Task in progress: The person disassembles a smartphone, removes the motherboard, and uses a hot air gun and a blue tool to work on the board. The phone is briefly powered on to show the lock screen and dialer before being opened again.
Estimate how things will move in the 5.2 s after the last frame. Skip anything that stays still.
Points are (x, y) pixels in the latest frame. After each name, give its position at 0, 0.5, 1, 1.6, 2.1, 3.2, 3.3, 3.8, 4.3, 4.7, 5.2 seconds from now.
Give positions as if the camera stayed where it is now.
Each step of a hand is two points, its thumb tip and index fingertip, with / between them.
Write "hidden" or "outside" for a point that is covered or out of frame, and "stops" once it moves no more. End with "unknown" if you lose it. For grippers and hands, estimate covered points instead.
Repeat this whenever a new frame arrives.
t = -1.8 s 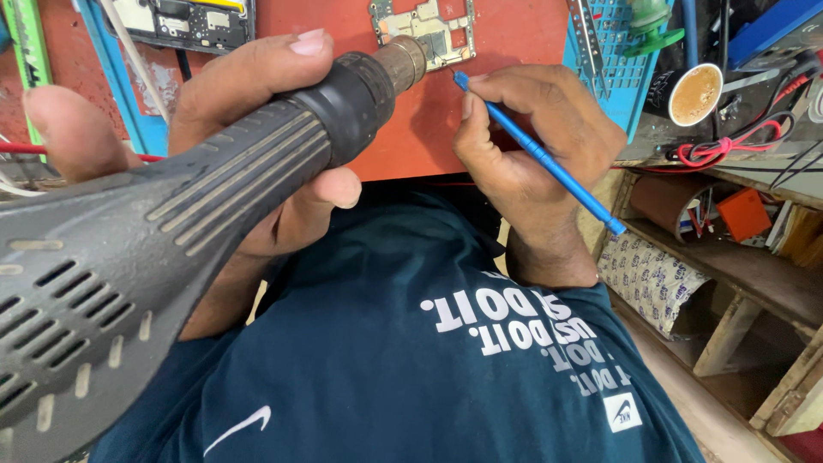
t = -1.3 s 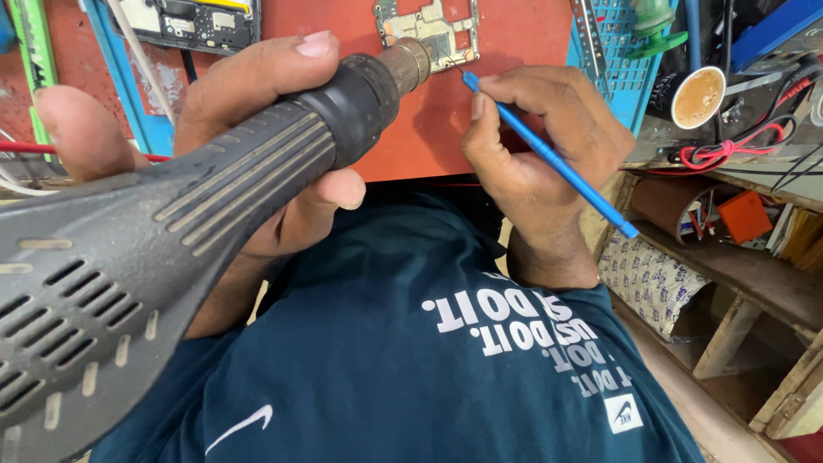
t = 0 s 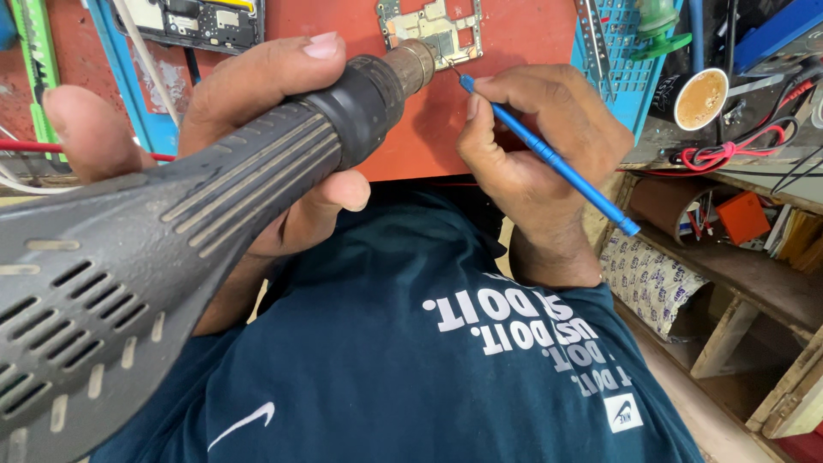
black hot air gun: (188, 228) (188, 228) (187, 228) (176, 237) (86, 209) (151, 219) (153, 219) (165, 219) (172, 213) stops
blue metal pry tool: (549, 154) (530, 165) (547, 156) (561, 153) (494, 109) (498, 95) (534, 120) (549, 154) (540, 155) (533, 157) (527, 154)
smartphone motherboard: (431, 27) (431, 27) (431, 27) (431, 27) (460, 65) (453, 44) (458, 36) stops
left hand: (371, 186)/(310, 61) (367, 186)/(309, 61) (369, 186)/(312, 56) (356, 200)/(296, 60) (296, 204)/(206, 51) (350, 192)/(289, 58) (350, 185)/(287, 53) (359, 179)/(288, 51) (367, 183)/(295, 48) stops
right hand: (474, 91)/(490, 85) (467, 97)/(484, 91) (473, 91)/(490, 85) (490, 77)/(510, 66) (441, 112)/(454, 19) (454, 108)/(485, 20) (468, 102)/(522, 25) (489, 92)/(499, 85) (482, 96)/(492, 83) (478, 93)/(487, 83) (472, 88)/(478, 81)

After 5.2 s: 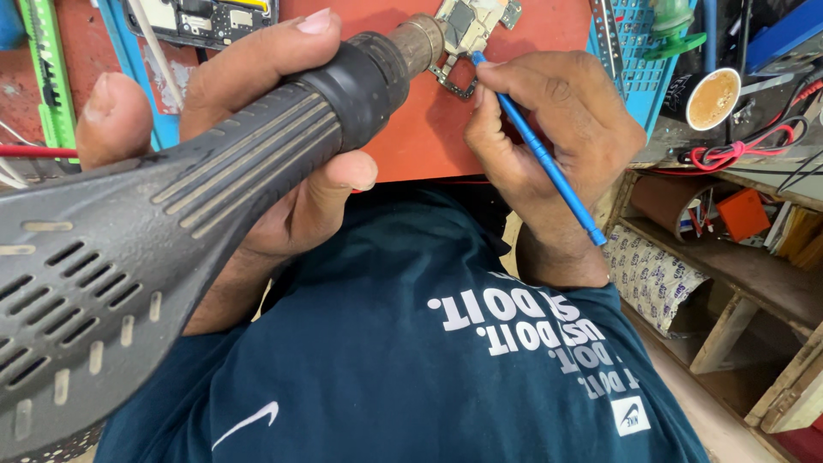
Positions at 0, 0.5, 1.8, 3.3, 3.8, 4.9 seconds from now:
black hot air gun: (185, 208) (169, 222) (167, 224) (175, 210) (167, 211) (153, 200)
blue metal pry tool: (539, 149) (577, 158) (594, 142) (536, 163) (534, 161) (540, 151)
left hand: (377, 177)/(305, 40) (365, 183)/(292, 50) (368, 186)/(289, 54) (367, 181)/(298, 52) (367, 181)/(297, 49) (360, 171)/(287, 40)
right hand: (484, 82)/(490, 75) (512, 85)/(528, 70) (535, 91)/(574, 64) (476, 92)/(498, 91) (475, 94)/(495, 93) (479, 91)/(496, 81)

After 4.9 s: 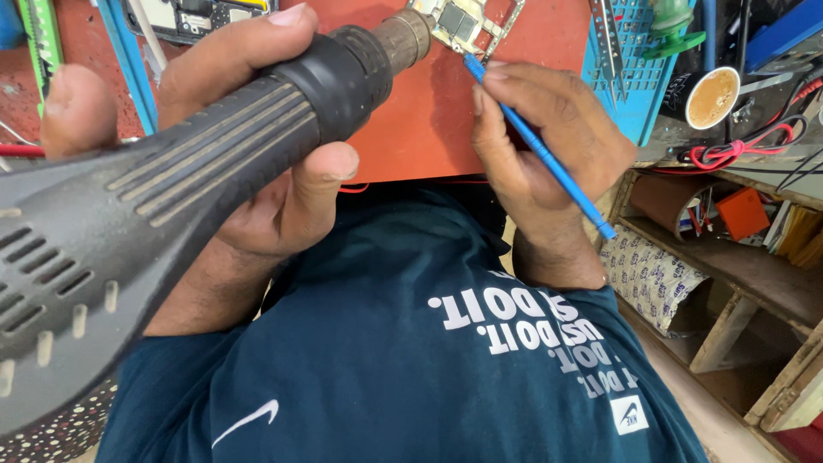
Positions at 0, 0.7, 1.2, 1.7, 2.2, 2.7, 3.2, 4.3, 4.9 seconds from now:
black hot air gun: (152, 193) (149, 190) (143, 199) (138, 195) (115, 185) (148, 205) (165, 214) (200, 236) (183, 225)
blue metal pry tool: (540, 148) (546, 138) (602, 144) (531, 94) (523, 82) (593, 113) (588, 138) (562, 143) (559, 131)
left hand: (360, 166)/(287, 34) (358, 159)/(286, 38) (354, 166)/(277, 33) (346, 166)/(255, 42) (331, 161)/(246, 33) (357, 176)/(277, 38) (376, 178)/(297, 44) (183, 117)/(326, 66) (377, 190)/(295, 57)
right hand: (479, 88)/(496, 78) (482, 79)/(502, 72) (533, 71)/(552, 55) (487, 60)/(473, 16) (446, 76)/(506, 7) (491, 86)/(586, 6) (516, 86)/(534, 75) (497, 83)/(508, 72) (495, 76)/(507, 59)

